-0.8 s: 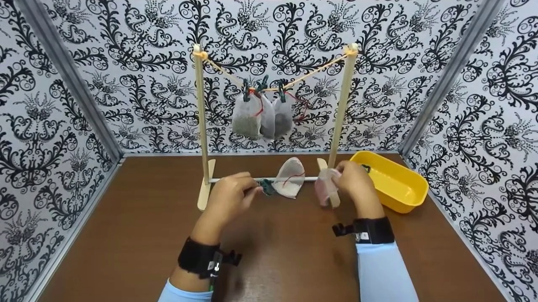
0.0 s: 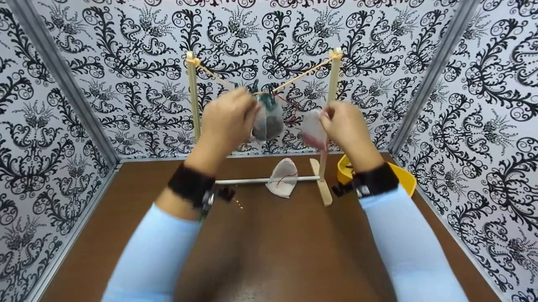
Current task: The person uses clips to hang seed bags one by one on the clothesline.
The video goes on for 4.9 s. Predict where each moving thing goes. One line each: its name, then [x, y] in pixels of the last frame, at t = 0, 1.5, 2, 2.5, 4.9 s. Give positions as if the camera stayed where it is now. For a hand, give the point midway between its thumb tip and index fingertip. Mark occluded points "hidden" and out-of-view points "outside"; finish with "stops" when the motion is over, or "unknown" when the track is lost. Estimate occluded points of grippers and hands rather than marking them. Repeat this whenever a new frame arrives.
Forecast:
seed bag with pink contents: [314, 129] [292, 112] stops
dark green clip: [267, 101] [284, 91] stops
left hand: [259, 109] [282, 93] [247, 126] [202, 186] [203, 202]
right hand: [323, 120] [300, 98] [314, 107] [354, 149] unknown

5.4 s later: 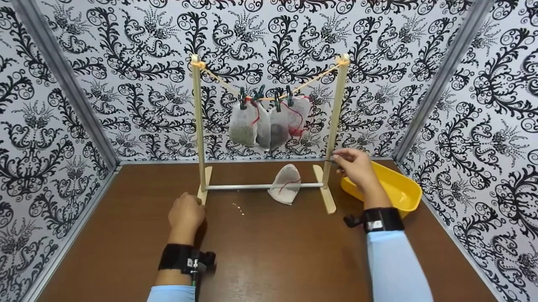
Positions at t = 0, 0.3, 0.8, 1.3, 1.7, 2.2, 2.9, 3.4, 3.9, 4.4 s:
dark green clip: [335, 161] [309, 168] [281, 181] [264, 193] [264, 192] [260, 196] [260, 197] [269, 193] [287, 94] [296, 83]
seed bag with white contents: [286, 185] [286, 185] [286, 185] [286, 185] [286, 185] [283, 184] [304, 179] [322, 149] [327, 116] [326, 111]
left hand: [204, 207] [215, 187] [260, 185] [261, 193] [259, 194] [253, 194] [253, 194] [261, 187] [273, 92] [282, 77]
right hand: [335, 158] [311, 163] [282, 177] [265, 189] [278, 182] [291, 185] [312, 166] [330, 136] [329, 97] [321, 92]

